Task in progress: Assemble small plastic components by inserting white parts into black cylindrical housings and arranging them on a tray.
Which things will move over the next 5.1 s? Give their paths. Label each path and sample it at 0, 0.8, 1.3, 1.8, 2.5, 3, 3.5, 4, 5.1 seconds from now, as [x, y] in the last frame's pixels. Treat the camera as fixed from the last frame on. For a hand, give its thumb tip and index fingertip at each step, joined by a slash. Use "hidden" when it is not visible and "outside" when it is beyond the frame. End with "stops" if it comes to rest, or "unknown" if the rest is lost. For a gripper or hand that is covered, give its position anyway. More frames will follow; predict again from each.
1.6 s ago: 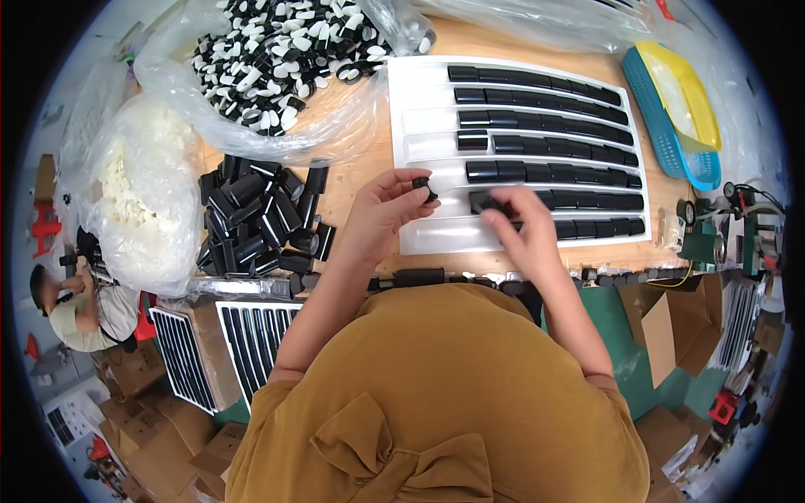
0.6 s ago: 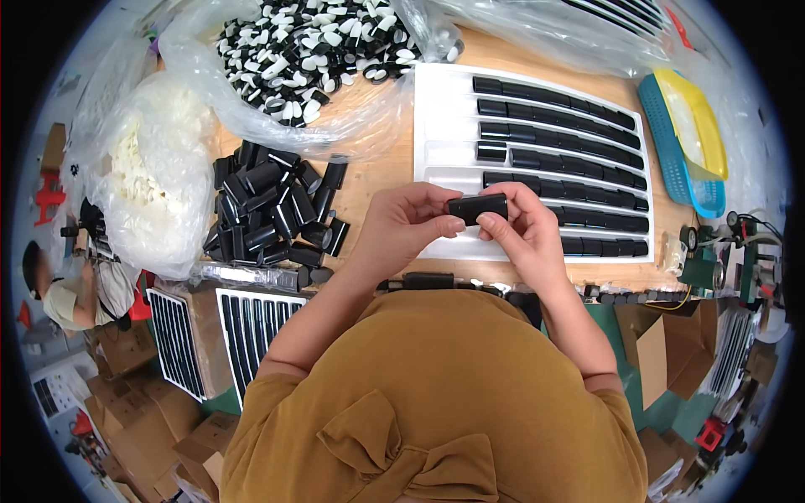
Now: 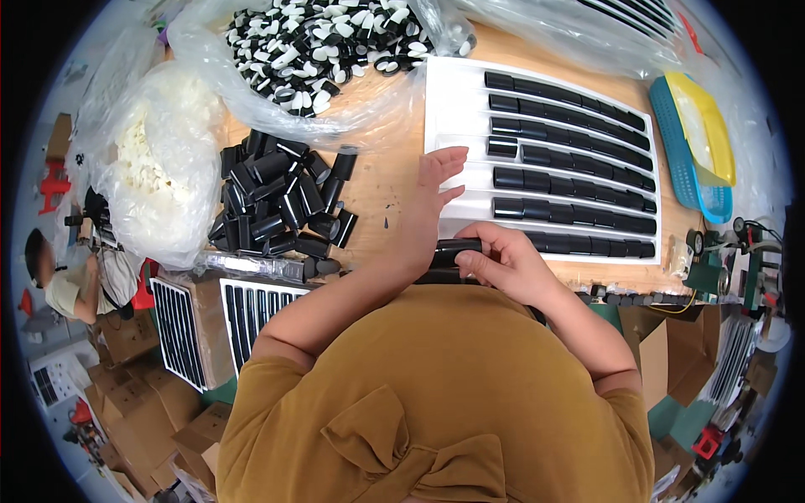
black plastic housing: [458, 251] [454, 231] [469, 234] stops
black plastic housing: [536, 240] [536, 240] [534, 243] [533, 246] [540, 209] [521, 217] [477, 238] [479, 246] [496, 237]
white insert with black base: hidden hidden [402, 88] [484, 194] [500, 204] [494, 212] hidden hidden hidden
left hand: [421, 154]/[462, 152] [390, 68]/[388, 59] [402, 82]/[402, 78] [483, 194]/[485, 184] [491, 215]/[494, 189] [495, 223]/[499, 201] [457, 149]/[488, 154] [467, 153]/[506, 163] [368, 75]/[358, 68]
right hand: [459, 256]/[454, 248] [460, 236]/[474, 219] [516, 213]/[519, 209] [531, 259]/[535, 233] [542, 209]/[539, 196] [524, 223]/[522, 206] [492, 242]/[482, 230] [487, 252]/[479, 241] [566, 234]/[574, 232]

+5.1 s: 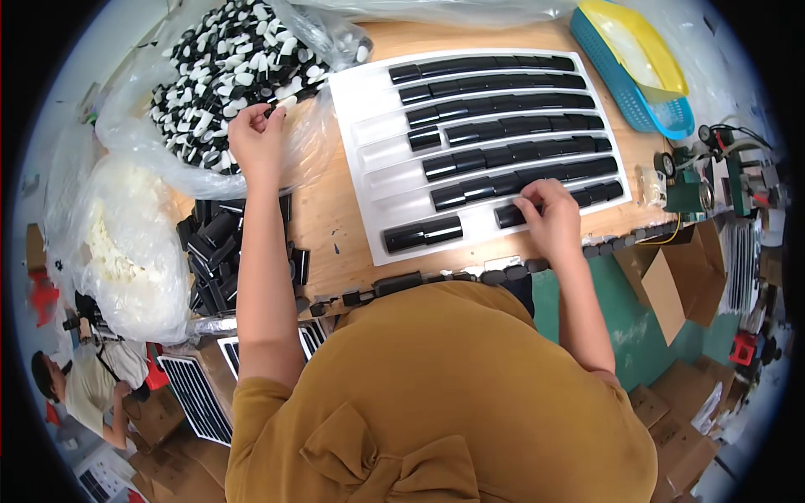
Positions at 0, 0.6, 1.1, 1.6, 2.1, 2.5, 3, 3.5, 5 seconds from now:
black plastic housing: [509, 216] [510, 221] [516, 172] [474, 200] [450, 219] [427, 247] [497, 193] [482, 222] [517, 215]
white insert with black base: [279, 107] [448, 184] [453, 185] [444, 200] hidden hidden hidden hidden hidden
white insert with black base: hidden hidden hidden hidden hidden hidden hidden [303, 88] [485, 188]
left hand: [280, 112]/[269, 109] [438, 191]/[443, 174] [440, 200]/[442, 177] [443, 213]/[447, 188] [412, 174]/[428, 161] [367, 154]/[412, 142] [300, 96]/[302, 87] [310, 93]/[296, 86] [475, 197]/[475, 178]
right hand: [518, 203]/[527, 199] [518, 234]/[515, 211] [507, 179]/[513, 163] [477, 208]/[474, 186] [461, 230]/[453, 212] [436, 252]/[426, 238] [507, 202]/[514, 186] [493, 223]/[507, 216] [519, 230]/[529, 208]

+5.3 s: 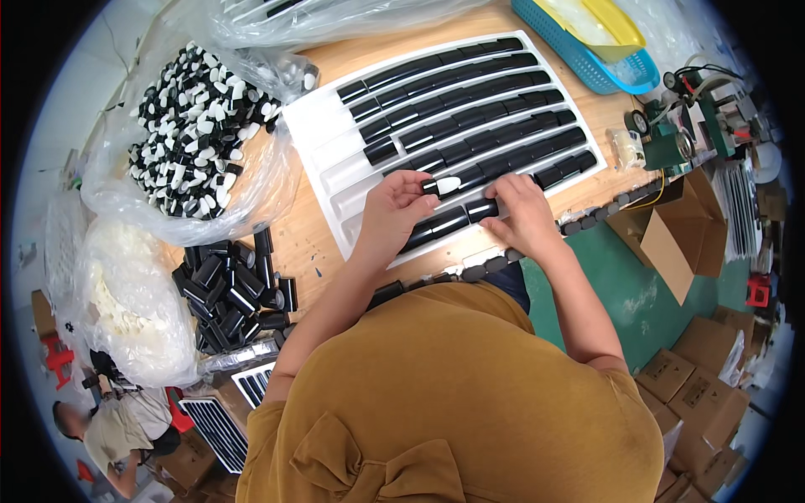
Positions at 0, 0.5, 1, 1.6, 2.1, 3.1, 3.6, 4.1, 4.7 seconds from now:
black plastic housing: [482, 210] hidden hidden [450, 221] stops
black plastic housing: hidden [486, 194] [466, 205] [447, 210] [404, 255] [481, 208] stops
black plastic housing: [548, 177] [548, 177] [548, 177] [548, 177] [548, 177] [548, 177] [527, 185] [519, 190] [473, 193]
white insert with black base: [441, 186] [446, 192] [438, 202] hidden hidden hidden hidden hidden hidden
white insert with black base: hidden hidden hidden hidden hidden [246, 155] [401, 172] [429, 181] [443, 197]
left hand: [433, 198]/[432, 179] [434, 204]/[433, 182] [439, 216]/[442, 191] [422, 208]/[429, 189] [337, 170]/[385, 151] [257, 154]/[246, 148] [386, 172]/[387, 159] [417, 192]/[419, 175] [434, 207]/[435, 188]
right hand: [491, 220]/[494, 198] [487, 208]/[483, 188] [472, 216]/[466, 197] [454, 225]/[446, 204] [412, 262]/[402, 247] [495, 209]/[506, 203] [519, 197]/[543, 176] [518, 197]/[530, 180] [484, 200]/[479, 181]

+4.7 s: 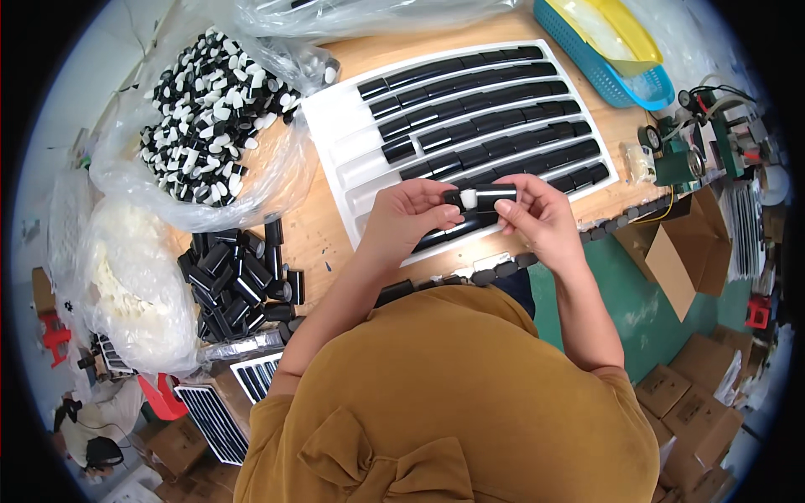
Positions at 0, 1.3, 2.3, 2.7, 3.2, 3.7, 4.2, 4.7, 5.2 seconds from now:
black plastic housing: [496, 196] [404, 273] [527, 200] stops
black plastic housing: [581, 179] [581, 179] [581, 179] [562, 186] [559, 182] [477, 200] [473, 205] [420, 243] [493, 171]
white insert with black base: hidden hidden [210, 161] [413, 164] [446, 176] [448, 202] [445, 205] hidden hidden
left hand: [451, 208]/[453, 189] [378, 180]/[428, 167] [220, 161]/[207, 154] [400, 170]/[397, 152] [433, 191]/[432, 171] [454, 218]/[452, 195] [447, 217]/[450, 196] [351, 160]/[405, 145] [269, 149]/[269, 146]
right hand: [501, 204]/[497, 185] [428, 278]/[415, 257] [544, 196]/[553, 182] [559, 192]/[579, 184] [554, 185]/[565, 175] [485, 209]/[481, 190] [480, 211]/[475, 195] [431, 246]/[421, 233] [504, 182]/[502, 163]

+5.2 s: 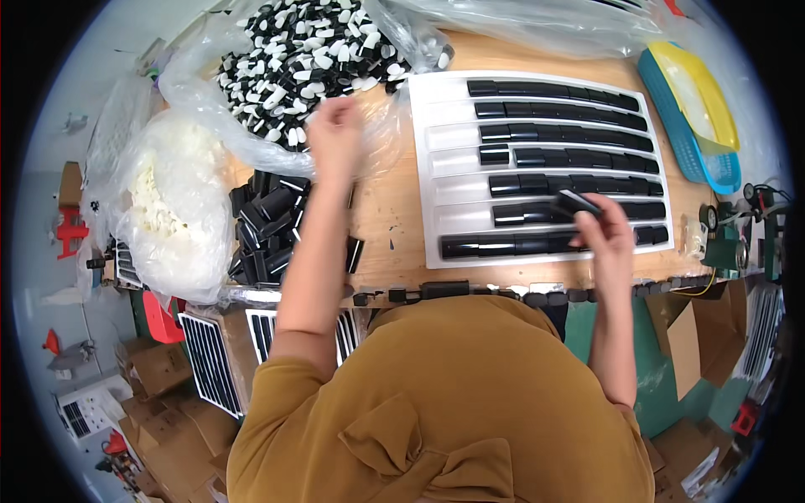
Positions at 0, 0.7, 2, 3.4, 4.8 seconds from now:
black plastic housing: [577, 204] [609, 237] hidden [616, 237] [616, 237]
black plastic housing: [644, 235] [644, 235] [573, 214] [501, 250] [632, 236]
white insert with black base: hidden [311, 113] [535, 201] hidden hidden
left hand: [362, 113]/[362, 111] [317, 119]/[310, 105] [520, 208]/[524, 187] [471, 145]/[515, 156] [377, 112]/[377, 104]
right hand: [581, 217]/[584, 199] [622, 238]/[629, 239] [573, 223]/[574, 202] [506, 260]/[500, 242] [644, 237]/[651, 235]

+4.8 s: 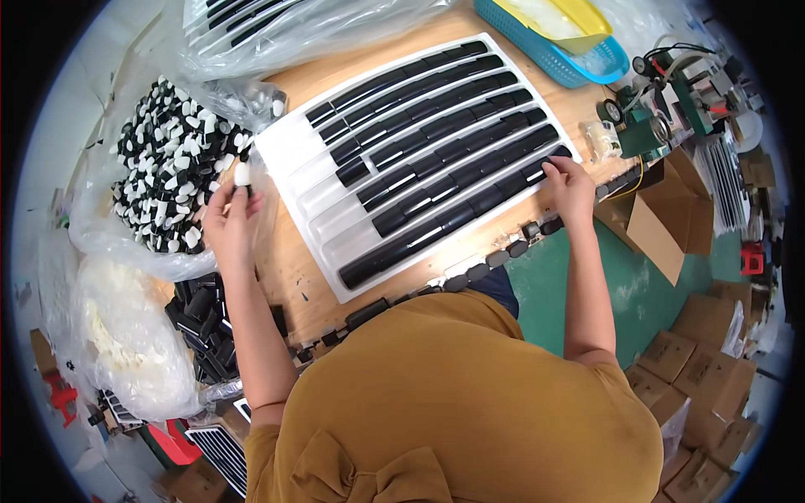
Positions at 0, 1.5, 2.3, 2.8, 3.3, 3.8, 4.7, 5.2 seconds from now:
black plastic housing: [561, 153] [413, 205] [366, 265] [353, 273] [545, 128] [558, 157] [544, 161] [544, 161]
white insert with black base: [243, 180] [384, 214] hidden hidden hidden hidden hidden hidden
white insert with black base: hidden hidden hidden hidden hidden [245, 196] [319, 227] [328, 223]
left hand: [237, 189]/[237, 180] [388, 225]/[387, 200] [300, 194]/[348, 176] [295, 207]/[325, 179] [199, 245]/[191, 246] [251, 198]/[246, 191] [318, 234]/[313, 219] [324, 235]/[319, 215]
right hand: [547, 166]/[554, 161] [423, 207]/[416, 186] [388, 259]/[376, 244] [371, 272]/[357, 256] [554, 137]/[564, 130] [568, 153]/[574, 152] [401, 226]/[374, 225] [388, 204]/[377, 186]

